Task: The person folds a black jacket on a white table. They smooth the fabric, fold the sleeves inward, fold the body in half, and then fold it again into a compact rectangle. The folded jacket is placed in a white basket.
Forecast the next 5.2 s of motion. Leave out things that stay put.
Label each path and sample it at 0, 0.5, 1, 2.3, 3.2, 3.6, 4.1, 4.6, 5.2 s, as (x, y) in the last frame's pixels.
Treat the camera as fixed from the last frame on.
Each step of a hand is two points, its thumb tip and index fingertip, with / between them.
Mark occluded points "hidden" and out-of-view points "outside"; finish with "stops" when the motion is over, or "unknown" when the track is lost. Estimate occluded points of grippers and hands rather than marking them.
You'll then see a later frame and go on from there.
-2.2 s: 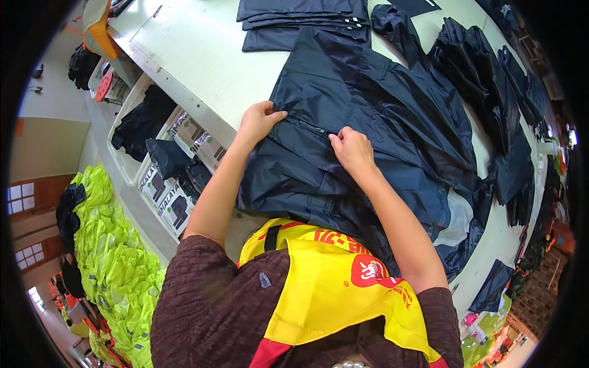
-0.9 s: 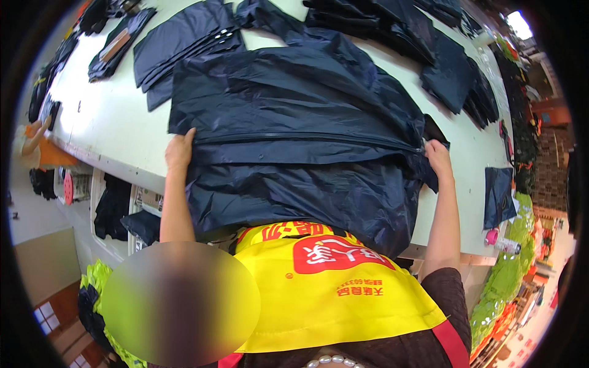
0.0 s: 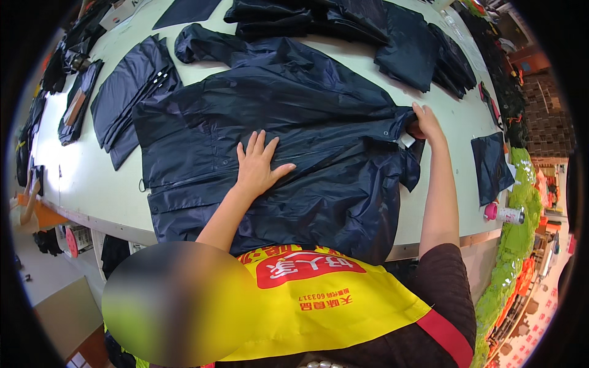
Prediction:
black rain jacket: (276, 152) (278, 152) (275, 156) (245, 156) (263, 158) (275, 158) (264, 162) (232, 204) (122, 303)
left hand: (290, 166)/(274, 138) (317, 135)/(312, 134) (309, 145)/(306, 143) (157, 183)/(158, 181) (156, 183)/(152, 185) (190, 191)/(186, 184) (364, 231)/(342, 191) (203, 321)/(191, 275) unknown
right hand: (411, 105)/(420, 105) (384, 134)/(385, 127) (382, 140)/(383, 135) (231, 159)/(231, 154) (231, 166)/(233, 158) (398, 179)/(403, 173) (367, 164)/(354, 156) (309, 183)/(314, 153) (265, 320)/(236, 315)

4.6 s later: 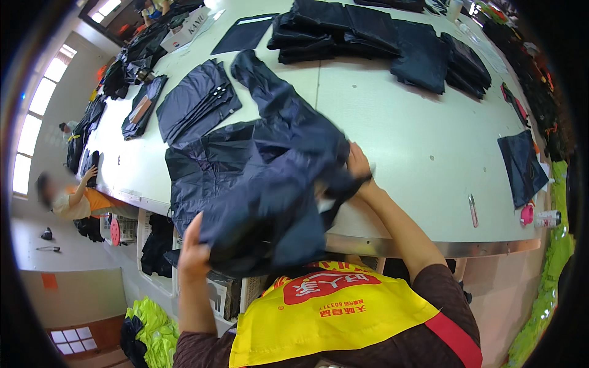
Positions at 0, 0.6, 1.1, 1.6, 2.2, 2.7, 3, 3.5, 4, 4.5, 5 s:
black rain jacket: (267, 184) (149, 242) (296, 140) (313, 144) (310, 138) (320, 149) (310, 153) (326, 152) (319, 143) stops
small pink thread snips: (473, 211) (473, 211) (473, 211) (488, 206) (492, 199) stops
left hand: (212, 250)/(217, 213) (41, 197)/(35, 193) (278, 39)/(268, 18) (242, 199)/(220, 190) unknown
right hand: (337, 177)/(340, 148) (265, 253)/(239, 234) (424, 203)/(423, 202) (466, 181)/(480, 177) (415, 246)/(420, 231) (444, 256)/(452, 248) (374, 156)/(384, 132) (419, 137)/(430, 121) (361, 111)/(365, 103) (387, 133)/(400, 115) (394, 202)/(414, 184)

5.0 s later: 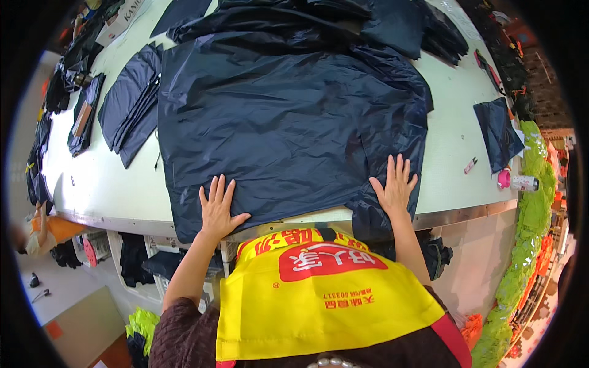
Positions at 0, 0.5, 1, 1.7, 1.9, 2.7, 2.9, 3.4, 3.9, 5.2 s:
black rain jacket: (285, 124) (289, 130) (277, 137) (260, 131) (252, 133) (261, 137) (258, 143) (257, 143) (264, 142) (294, 145)
left hand: (249, 213)/(233, 181) (350, 218)/(363, 195) (350, 222)/(367, 194) (193, 185)/(180, 175) (177, 172)/(180, 171) (195, 195)/(201, 178) (173, 198)/(176, 187) (218, 231)/(207, 211) (194, 245)/(194, 227) (267, 231)/(254, 201)
right hand: (374, 176)/(393, 155) (371, 234)/(364, 232) (379, 234)/(394, 221) (349, 211)/(346, 188) (351, 211)/(349, 186) (375, 144)/(379, 125) (375, 144)/(380, 125) (332, 210)/(326, 180) (376, 186)/(363, 174) (347, 217)/(353, 191)

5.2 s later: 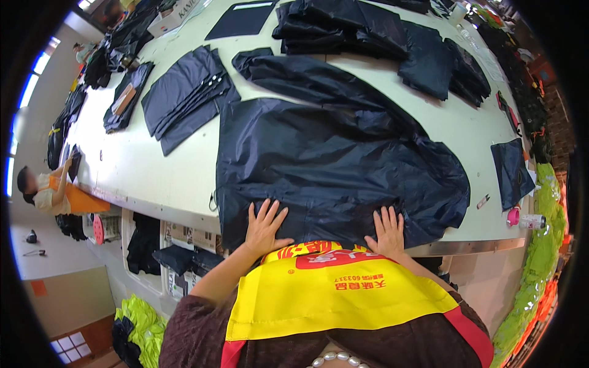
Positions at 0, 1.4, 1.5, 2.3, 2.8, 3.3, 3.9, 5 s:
black rain jacket: (331, 166) (331, 165) (331, 165) (338, 165) (316, 165) (322, 167) (350, 170) (328, 165)
left hand: (293, 240)/(286, 210) (230, 92)/(220, 87) (256, 75)/(246, 74) (231, 162)/(225, 155) (216, 149)/(229, 157) (215, 130)/(218, 121) (205, 119)/(210, 116) (227, 117)/(215, 114)
right hand: (368, 238)/(376, 214) (430, 129)/(436, 130) (432, 126)/(437, 131) (427, 142)/(425, 137) unknown

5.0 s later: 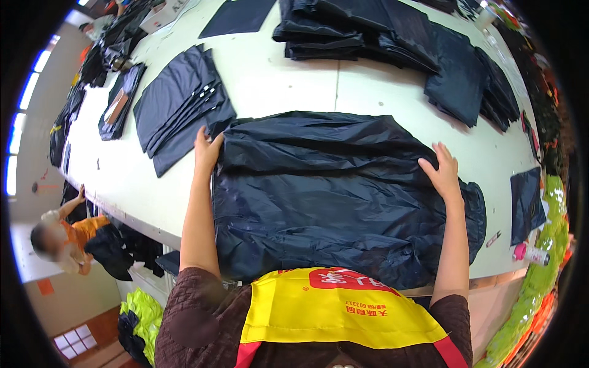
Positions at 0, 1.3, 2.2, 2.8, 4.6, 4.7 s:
black rain jacket: (336, 198) (318, 242) (336, 235) (375, 219) (288, 211) (279, 218)
folded black rain pants: (456, 74) (456, 74) (456, 74) (456, 74) (400, 201) (379, 212)
left hand: (223, 133)/(210, 127) (214, 253)/(218, 245) (236, 239)/(217, 233) (301, 213)/(295, 205) (336, 232)/(321, 206) (337, 239)/(327, 215)
right hand: (420, 163)/(434, 144) (364, 258)/(350, 250) (286, 276)/(266, 259) (289, 258)/(286, 236) (461, 244)/(454, 214) (445, 243)/(440, 215)

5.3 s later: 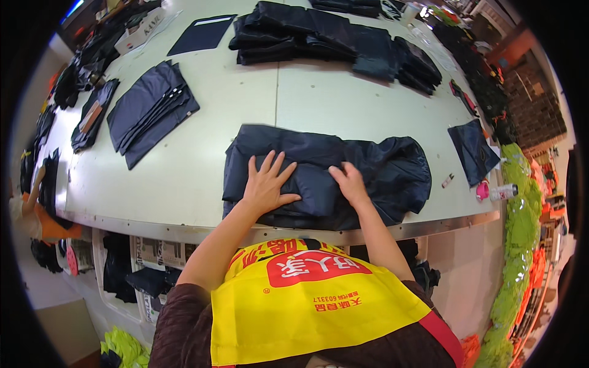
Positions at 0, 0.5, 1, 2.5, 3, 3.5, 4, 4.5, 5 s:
black rain jacket: (354, 179) (353, 179) (287, 166) (294, 163) (289, 167) (301, 158) (309, 164) (350, 155) (349, 156)
left hand: (301, 194)/(296, 163) (302, 195)/(296, 163) (309, 203)/(304, 183) (309, 175)/(309, 158) (246, 198)/(259, 182) (294, 187)/(294, 177) (304, 187)/(305, 176) (175, 89)/(171, 91) (171, 96)/(170, 100)
right hand: (338, 168)/(340, 163) (438, 165)/(430, 162) (230, 200)/(243, 177) (312, 160)/(321, 151) (307, 171)/(328, 161) (312, 160)/(320, 157) (302, 192)/(329, 172) (354, 174)/(369, 165) (352, 175)/(359, 158)

